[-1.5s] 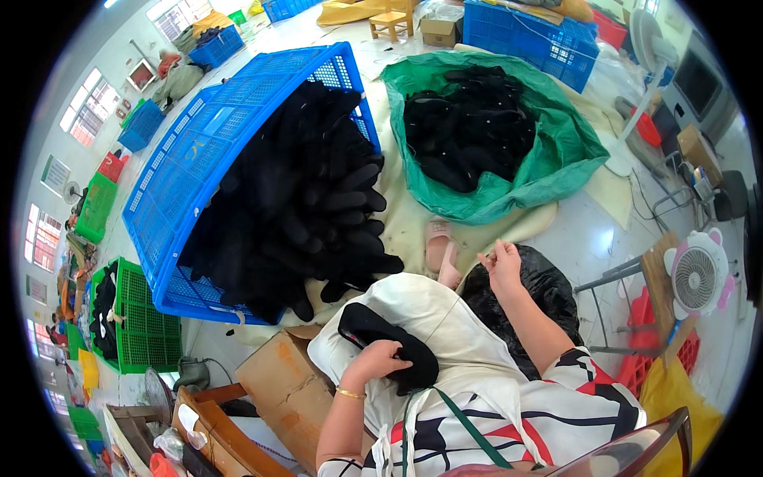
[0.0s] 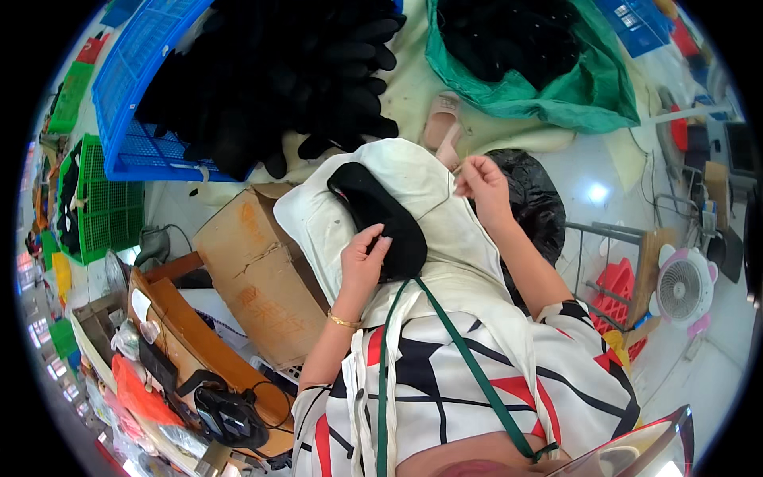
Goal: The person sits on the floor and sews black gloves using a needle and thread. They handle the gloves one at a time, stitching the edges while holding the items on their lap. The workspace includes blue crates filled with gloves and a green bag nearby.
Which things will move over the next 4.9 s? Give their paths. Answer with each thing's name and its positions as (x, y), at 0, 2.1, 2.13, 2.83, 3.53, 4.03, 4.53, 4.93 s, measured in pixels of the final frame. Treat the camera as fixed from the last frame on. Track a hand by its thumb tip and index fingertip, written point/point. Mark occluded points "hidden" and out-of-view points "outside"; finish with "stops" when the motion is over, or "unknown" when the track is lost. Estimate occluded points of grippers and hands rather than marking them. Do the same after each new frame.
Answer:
needle with black thread: (458, 169) (384, 234) (382, 232) (388, 245) (389, 245) (392, 247) (396, 244) (401, 241)
right hand: (466, 168)/(461, 170) (392, 235)/(385, 228) (392, 234)/(386, 226) (404, 249)/(401, 248) (405, 251)/(401, 248) (402, 250)/(401, 252) (400, 246)/(406, 248) (404, 243)/(405, 245)

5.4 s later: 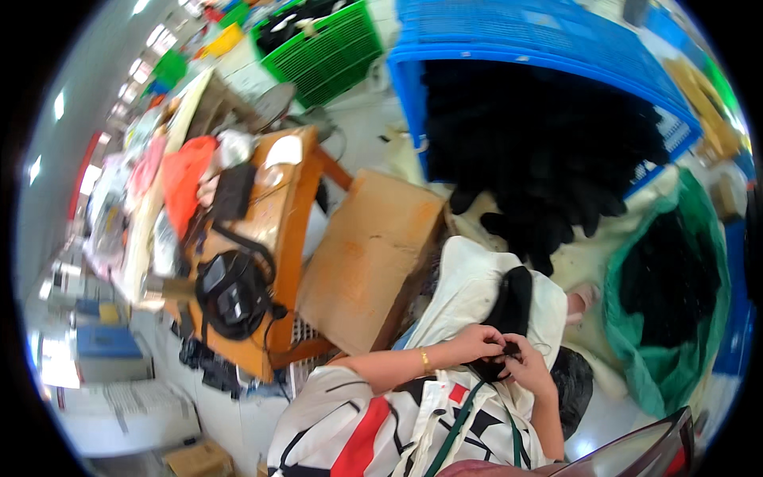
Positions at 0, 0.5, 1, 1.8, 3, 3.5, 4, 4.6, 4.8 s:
needle with black thread: hidden hidden hidden (614, 348) (490, 354) (489, 354) (480, 348) (478, 345) (494, 317)
left hand: (501, 348)/(503, 346) (491, 343)/(491, 340) (476, 340)/(479, 337) (474, 359)/(482, 354) stops
right hand: (509, 356)/(505, 339) (502, 332)/(503, 337) (485, 343)/(490, 343) (629, 344)/(621, 345) (499, 361)/(496, 356) (498, 362)/(494, 357) (489, 352)/(493, 348) (484, 348)/(486, 346) (490, 328)/(491, 328)

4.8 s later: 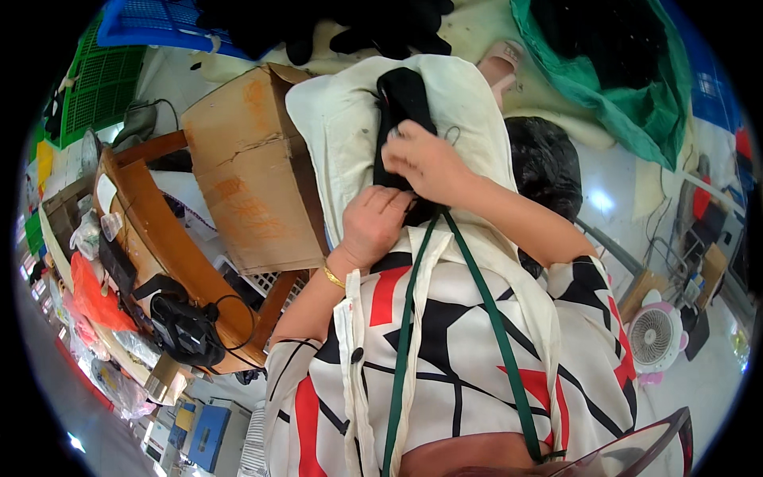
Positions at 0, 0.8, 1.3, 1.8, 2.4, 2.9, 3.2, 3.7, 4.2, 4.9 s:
black fabric shoe: (405, 125) (405, 142) (406, 144) (406, 143) (407, 143) (407, 139) (405, 135) (407, 133) (408, 126) (410, 159)
needle with black thread: (391, 143) (413, 166) (417, 190) (412, 191) (411, 191) (398, 182) (396, 181) (396, 183) (372, 132) (397, 25)
right hand: (394, 160)/(397, 158) (427, 170)/(425, 167) (432, 196)/(427, 191) (427, 195)/(424, 192) (417, 197)/(426, 192) (408, 185)/(413, 180) (405, 180)/(413, 178) (404, 184)/(412, 180) (376, 141)/(383, 152) outside

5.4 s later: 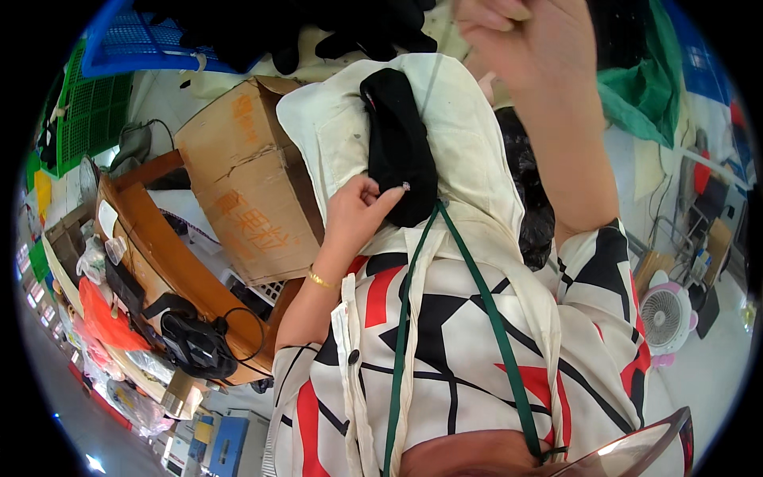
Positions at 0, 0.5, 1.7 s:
black fabric shoe: (399, 148) (387, 145) (351, 170)
needle with black thread: (459, 10) outside (339, 112)
left hand: (397, 195)/(376, 201) (378, 201)/(361, 207) (310, 156)/(301, 161)
right hand: outside (594, 4)/outside (348, 123)/(347, 112)

